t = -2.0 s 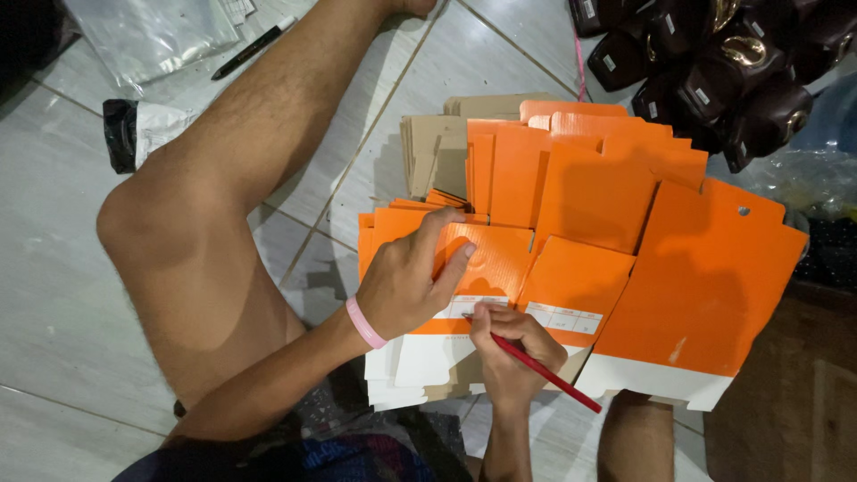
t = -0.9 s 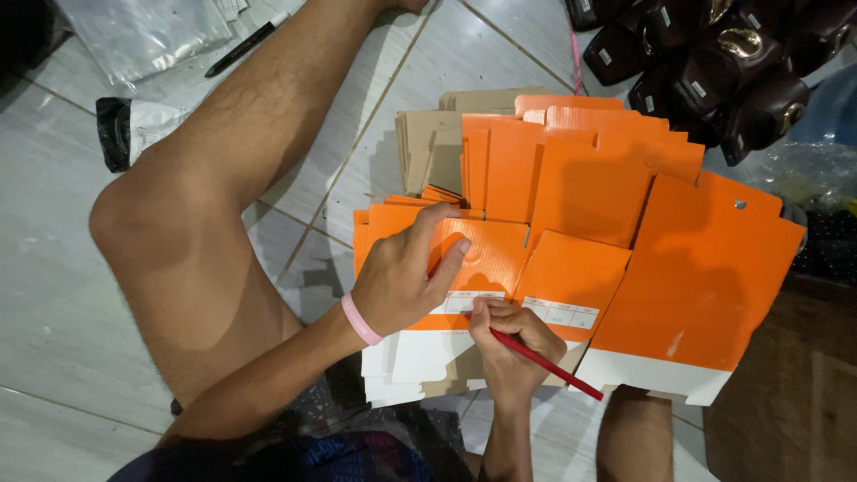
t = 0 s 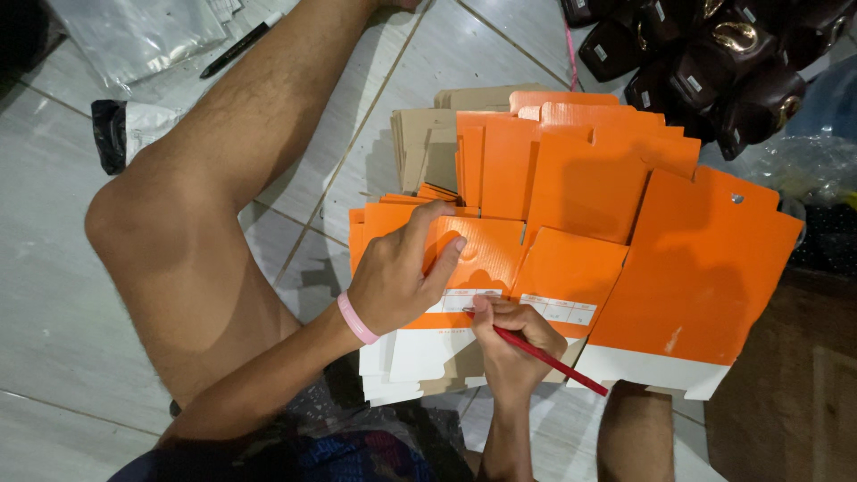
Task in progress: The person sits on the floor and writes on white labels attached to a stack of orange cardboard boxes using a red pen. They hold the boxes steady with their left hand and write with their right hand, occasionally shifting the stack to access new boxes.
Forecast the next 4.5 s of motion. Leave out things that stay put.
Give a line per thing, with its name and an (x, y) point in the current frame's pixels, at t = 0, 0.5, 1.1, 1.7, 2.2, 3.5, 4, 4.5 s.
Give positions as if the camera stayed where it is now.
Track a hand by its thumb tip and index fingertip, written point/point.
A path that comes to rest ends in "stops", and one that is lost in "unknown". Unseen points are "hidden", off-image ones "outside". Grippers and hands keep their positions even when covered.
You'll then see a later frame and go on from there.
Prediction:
red pen: (542, 355) (565, 370) (540, 336) (610, 323) (620, 339) (468, 275) (482, 273) (500, 274)
flat orange cardboard box: (663, 285) (663, 285) (663, 285) (663, 285) (757, 233) (683, 255) stops
flat orange cardboard box: (562, 216) (562, 216) (562, 216) (562, 216) (662, 190) (629, 198) stops
left hand: (457, 242)/(443, 204) (473, 254)/(459, 219) (427, 206)/(413, 168) (494, 199)/(479, 136) (514, 252)/(539, 149) (369, 151)/(359, 136) (372, 147)/(362, 133) (379, 144)/(368, 129)
right hand: (476, 297)/(484, 320) (518, 312)/(521, 327) (485, 273)/(487, 291) (547, 265)/(552, 284) (559, 283)/(563, 308) (409, 223)/(418, 241) (421, 222)/(429, 242) (431, 223)/(439, 243)

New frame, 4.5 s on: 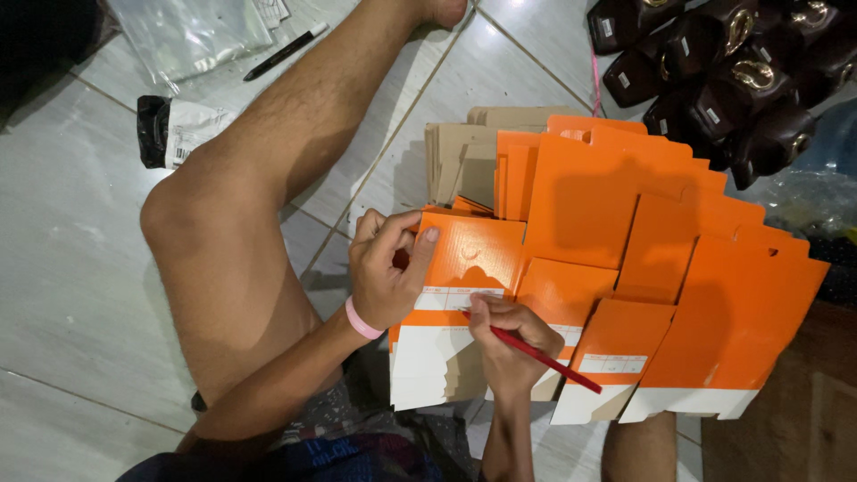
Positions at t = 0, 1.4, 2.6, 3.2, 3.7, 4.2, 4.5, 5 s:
red pen: (537, 355) (541, 353) (548, 359) (566, 362) (571, 365) (595, 363) (610, 406) (573, 378)
flat orange cardboard box: (698, 332) (698, 332) (698, 332) (698, 332) (698, 332) (698, 332) (718, 352) (761, 378)
flat orange cardboard box: (648, 272) (648, 272) (648, 272) (648, 272) (648, 272) (648, 272) (671, 297) hidden
flat orange cardboard box: (558, 241) (558, 241) (558, 241) (558, 241) (558, 241) (571, 242) (608, 262) (691, 317)
left hand: (435, 231)/(426, 217) (442, 233)/(434, 219) (441, 234)/(435, 218) (440, 228)/(431, 213) (444, 229)/(436, 212) (437, 241)/(439, 203) (447, 291)/(458, 231) (488, 289)/(481, 235)
right hand: (473, 299)/(480, 318) (483, 301)/(490, 323) (485, 305)/(494, 325) (509, 304)/(513, 318) (515, 305)/(519, 321) (536, 310)/(541, 333) (552, 354)/(557, 376) (509, 323)/(518, 344)

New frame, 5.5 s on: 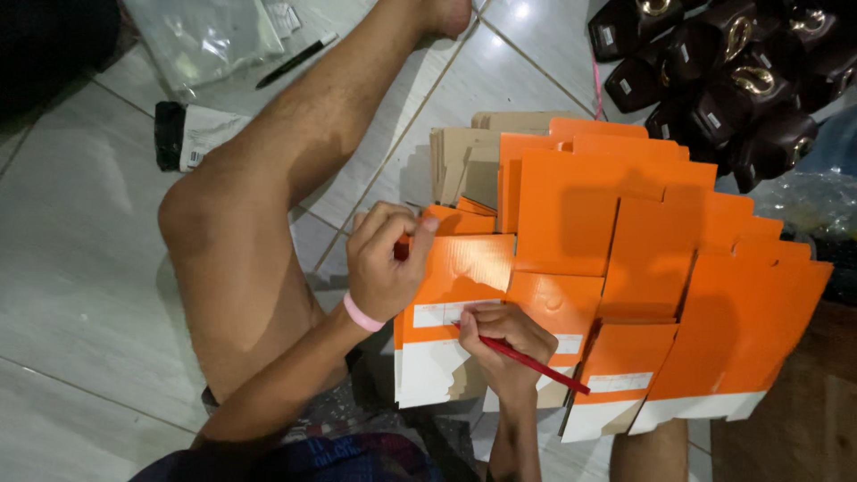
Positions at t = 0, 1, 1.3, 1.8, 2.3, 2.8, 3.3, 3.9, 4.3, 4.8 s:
red pen: (525, 359) (537, 358) (531, 359) (535, 357) (540, 356) (541, 356) (544, 355) (568, 360) (557, 362) (565, 359)
left hand: (433, 222)/(417, 236) (429, 215)/(414, 243) (430, 215)/(413, 244) (430, 216)/(415, 244) (430, 216)/(414, 244) (429, 215)/(414, 244) (428, 215)/(412, 244) (425, 212)/(408, 241) stops
right hand: (463, 310)/(476, 325) (471, 309)/(485, 328) (471, 311)/(485, 329) (474, 312)/(486, 330) (477, 311)/(489, 328) (479, 309)/(491, 330) (480, 309)/(491, 327) (500, 312)/(507, 331) (502, 307)/(509, 325) (504, 305)/(511, 324)

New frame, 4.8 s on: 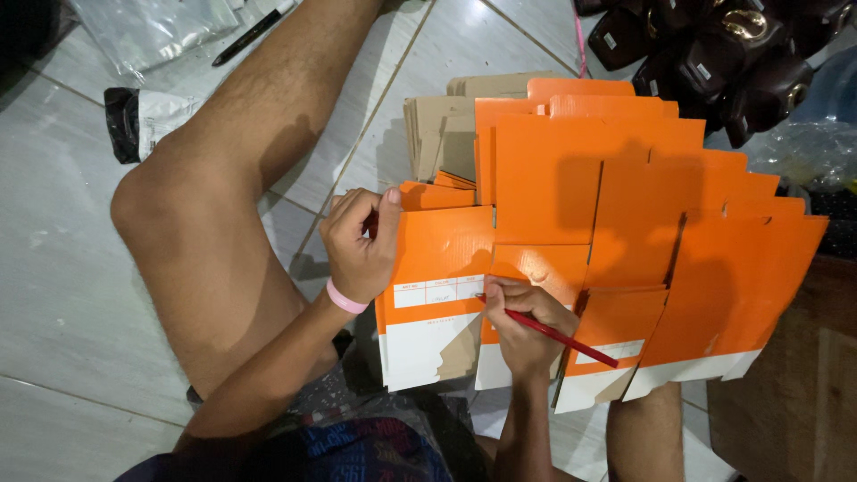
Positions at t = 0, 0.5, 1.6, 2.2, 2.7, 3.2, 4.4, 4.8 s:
red pen: (552, 333) (549, 330) (554, 393) (529, 373) (766, 389) hidden hidden (201, 178)
flat orange cardboard box: (692, 304) (692, 304) (692, 304) (692, 304) (692, 304) (623, 233) (556, 171) outside
flat orange cardboard box: (532, 225) (532, 225) (595, 229) (591, 231) (590, 224) hidden hidden hidden
left hand: (395, 192)/(381, 221) (407, 206)/(399, 212) (464, 270)/(478, 223) (471, 278)/(452, 215) (493, 290)/(476, 227) (561, 272)/(529, 203) (223, 272)/(178, 246) outside
right hand: (488, 283)/(496, 302) (489, 285)/(499, 304) (484, 345)/(493, 365) (467, 338)/(477, 349) (784, 358)/(784, 366) (689, 298)/(703, 297) (707, 231)/(771, 235) (136, 185)/(131, 60)

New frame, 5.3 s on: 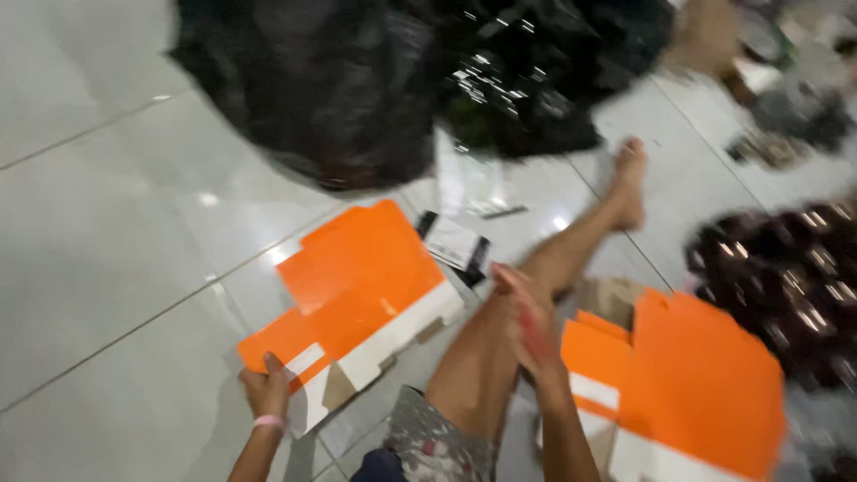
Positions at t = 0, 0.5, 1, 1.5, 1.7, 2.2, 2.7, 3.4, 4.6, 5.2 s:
red pen: (528, 325) outside outside outside outside outside outside outside outside outside
left hand: (255, 330)/(253, 339) (569, 350)/(553, 305) (608, 373)/(601, 319) (581, 359)/(583, 339) (593, 355)/(597, 333) (601, 363)/(610, 337) stops
right hand: (510, 289)/(493, 260) outside outside (622, 425)/(635, 428) (626, 420)/(635, 434) (607, 423)/(613, 445) (607, 422)/(613, 440) (607, 426)/(612, 444) (610, 429)/(614, 449) (614, 429)/(618, 449)

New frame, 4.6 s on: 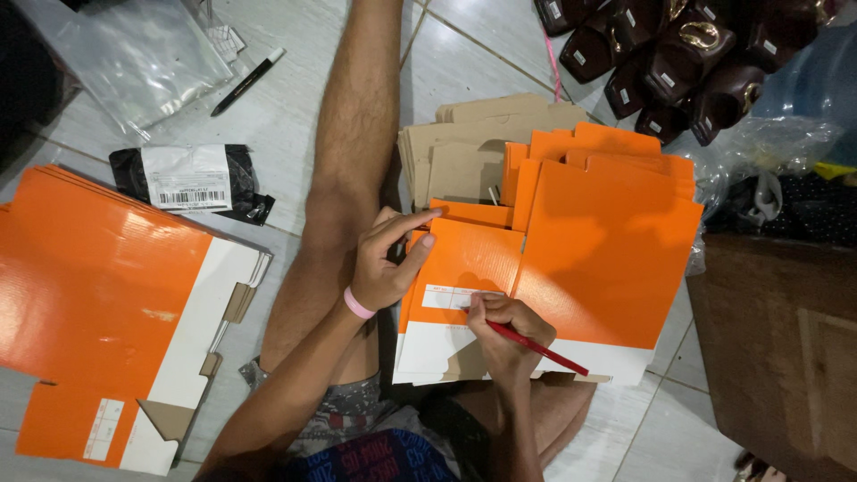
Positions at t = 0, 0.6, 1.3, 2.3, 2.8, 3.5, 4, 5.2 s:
red pen: (529, 344) (539, 341) (535, 338) (552, 348) (550, 343) (552, 340) (575, 377) (516, 339)
flat orange cardboard box: (552, 270) (552, 270) (552, 270) (552, 270) (552, 270) (552, 270) (581, 278) (623, 285)
left hand: (434, 239)/(436, 213) (433, 238)/(436, 213) (432, 235)/(433, 209) (431, 233)/(432, 207) (428, 230)/(431, 205) (428, 230)/(429, 205) (453, 266)/(434, 214) (432, 241)/(428, 219)
right hand: (474, 300)/(483, 319) (479, 298)/(486, 318) (479, 298)/(485, 314) (500, 301)/(504, 316) (498, 299)/(503, 315) (501, 299)/(507, 316) (528, 327)/(528, 343) (462, 297)/(470, 313)

